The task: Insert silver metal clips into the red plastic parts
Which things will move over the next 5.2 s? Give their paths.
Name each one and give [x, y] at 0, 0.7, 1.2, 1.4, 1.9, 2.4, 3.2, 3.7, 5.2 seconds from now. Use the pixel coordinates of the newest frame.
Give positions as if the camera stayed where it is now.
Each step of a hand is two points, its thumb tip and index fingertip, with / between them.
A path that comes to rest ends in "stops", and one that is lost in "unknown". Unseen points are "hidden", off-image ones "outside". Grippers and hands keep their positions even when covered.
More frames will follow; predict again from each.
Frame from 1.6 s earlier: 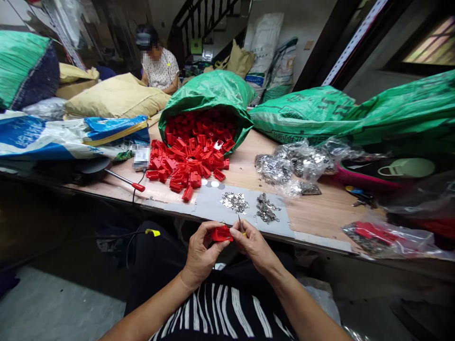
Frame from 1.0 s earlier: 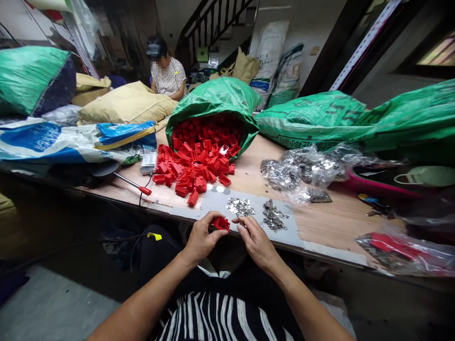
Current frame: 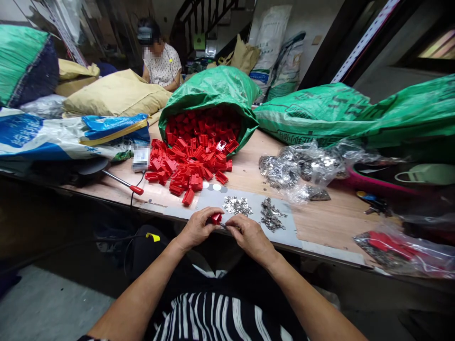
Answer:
red plastic housing: [216, 219] [216, 219] [216, 219] [216, 218] [215, 219] [214, 219] [220, 236] [220, 237] hidden
left hand: [219, 224]/[225, 213] [219, 225]/[225, 214] [221, 225]/[224, 215] [221, 225]/[223, 215] [219, 227]/[221, 217] [221, 227]/[222, 218] [214, 225]/[221, 229] [215, 226]/[222, 230] [190, 202]/[187, 198]
right hand: [230, 226]/[225, 227] [231, 226]/[227, 227] [229, 226]/[224, 228] [230, 226]/[226, 225] [226, 227]/[225, 227] [226, 225]/[222, 223] [230, 241]/[220, 229] [231, 239]/[222, 232] [267, 220]/[263, 217]

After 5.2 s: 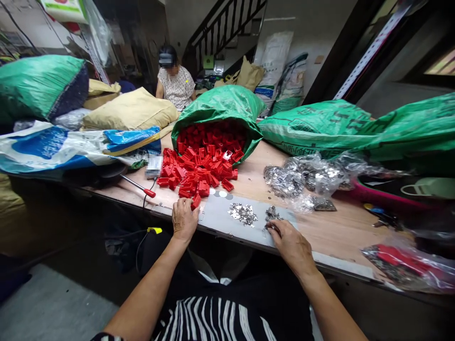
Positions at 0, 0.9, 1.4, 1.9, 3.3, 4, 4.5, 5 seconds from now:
red plastic housing: [196, 202] [222, 234] [225, 241] [227, 242] [226, 242] [228, 242] [231, 249] [231, 257]
silver metal clip: hidden [266, 231] [265, 233] [263, 228] [234, 237] [239, 240] hidden hidden
left hand: [197, 207]/[195, 203] [223, 237]/[216, 236] [229, 247]/[222, 234] [230, 248]/[225, 234] [229, 246]/[231, 236] [229, 248]/[230, 237] [229, 253]/[236, 243] [235, 263]/[233, 252]
right hand: [271, 228]/[268, 225] [275, 230]/[270, 228] [271, 234]/[269, 233] [268, 224]/[264, 223] [237, 239]/[234, 241] [244, 239]/[237, 237] [236, 244]/[244, 246] [239, 256]/[244, 256]

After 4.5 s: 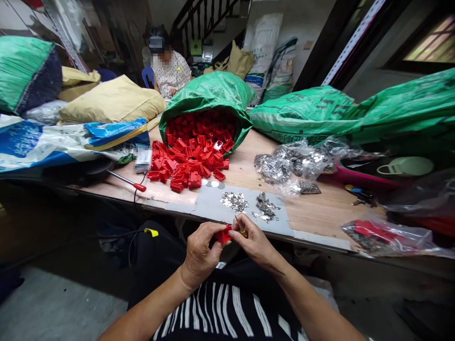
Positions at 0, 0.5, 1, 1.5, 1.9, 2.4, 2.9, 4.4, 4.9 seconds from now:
red plastic housing: [223, 235] [224, 242] [218, 234] [213, 228] [212, 223] [214, 221] [217, 225] [213, 213] [212, 214]
silver metal clip: hidden hidden hidden hidden [233, 206] [223, 223] [223, 229] [219, 218] [219, 219]
left hand: [222, 239]/[228, 229] [227, 248]/[226, 237] [221, 241]/[214, 227] [215, 233]/[210, 221] [212, 224]/[210, 208] [214, 219]/[214, 206] [219, 224]/[220, 211] stops
right hand: [229, 230]/[236, 231] [231, 240]/[236, 240] [234, 220]/[234, 218] [235, 207]/[234, 207] [236, 207]/[236, 208] [226, 226]/[222, 230] [224, 237]/[224, 233] [227, 220]/[222, 220] [225, 220]/[220, 219]

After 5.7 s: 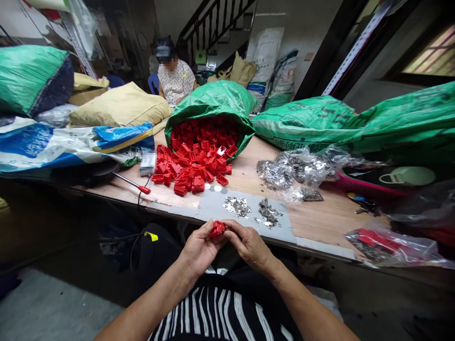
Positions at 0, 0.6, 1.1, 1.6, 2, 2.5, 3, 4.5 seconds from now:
red plastic housing: [217, 229] [212, 242] hidden hidden hidden hidden hidden hidden
red plastic housing: [222, 180] [222, 180] [221, 179] [216, 228] [218, 232] [216, 231] [219, 233] [220, 237]
silver metal clip: hidden hidden hidden hidden hidden hidden [247, 219] [228, 233]
left hand: [213, 220]/[218, 222] [213, 235]/[209, 239] [215, 238]/[214, 235] [219, 238]/[217, 221] [219, 233]/[219, 221] [223, 239]/[216, 226] [227, 240]/[222, 224] [226, 241]/[225, 228]
right hand: [225, 233]/[218, 224] [234, 211]/[230, 207] [228, 188]/[222, 184] [214, 233]/[215, 238] [262, 218]/[258, 214] [258, 217]/[256, 218] [248, 217]/[249, 218] [233, 235]/[228, 236]

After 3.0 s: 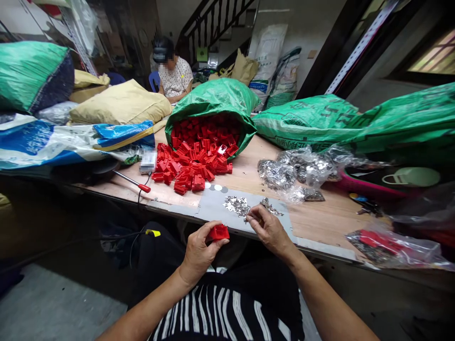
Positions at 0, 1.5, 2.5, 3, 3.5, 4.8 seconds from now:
red plastic housing: [219, 232] [220, 237] [223, 243] [227, 246] [217, 234] [222, 230]
silver metal clip: [247, 219] [228, 233] hidden hidden hidden hidden
left hand: [226, 240]/[222, 223] [226, 241]/[225, 227] [229, 247]/[231, 235] [233, 254]/[230, 240] [224, 240]/[220, 229] [226, 238]/[224, 220]
right hand: [248, 216]/[249, 218] [233, 235]/[228, 235] [229, 238]/[236, 239] [233, 248]/[238, 247] [246, 214]/[246, 213] [229, 233]/[235, 235]

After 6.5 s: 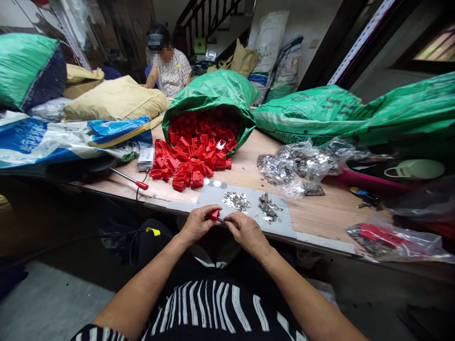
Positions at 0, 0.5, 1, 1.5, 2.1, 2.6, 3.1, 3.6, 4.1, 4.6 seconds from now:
red plastic housing: [214, 215] [214, 215] [213, 215] [217, 218] [220, 226] hidden hidden hidden hidden hidden
red plastic housing: [197, 180] [197, 180] [197, 180] [197, 180] [197, 180] [197, 180] [197, 180] [198, 179] [200, 187] [211, 212]
silver metal clip: hidden hidden hidden hidden hidden hidden hidden hidden [257, 213] [246, 221]
left hand: [219, 221]/[223, 209] [219, 221]/[223, 209] [220, 222]/[222, 212] [215, 212]/[211, 217] [217, 218]/[216, 224] [216, 243]/[214, 229] [201, 199]/[200, 189] [202, 187]/[200, 182] [201, 194]/[197, 195] [213, 222]/[211, 208]
right hand: [228, 222]/[223, 221] [229, 221]/[224, 221] [226, 221]/[223, 223] [228, 225]/[222, 212] [229, 222]/[220, 222] [276, 219]/[273, 218] [271, 218]/[269, 217] [274, 216]/[273, 215] [260, 214]/[257, 212] [250, 217]/[246, 217]

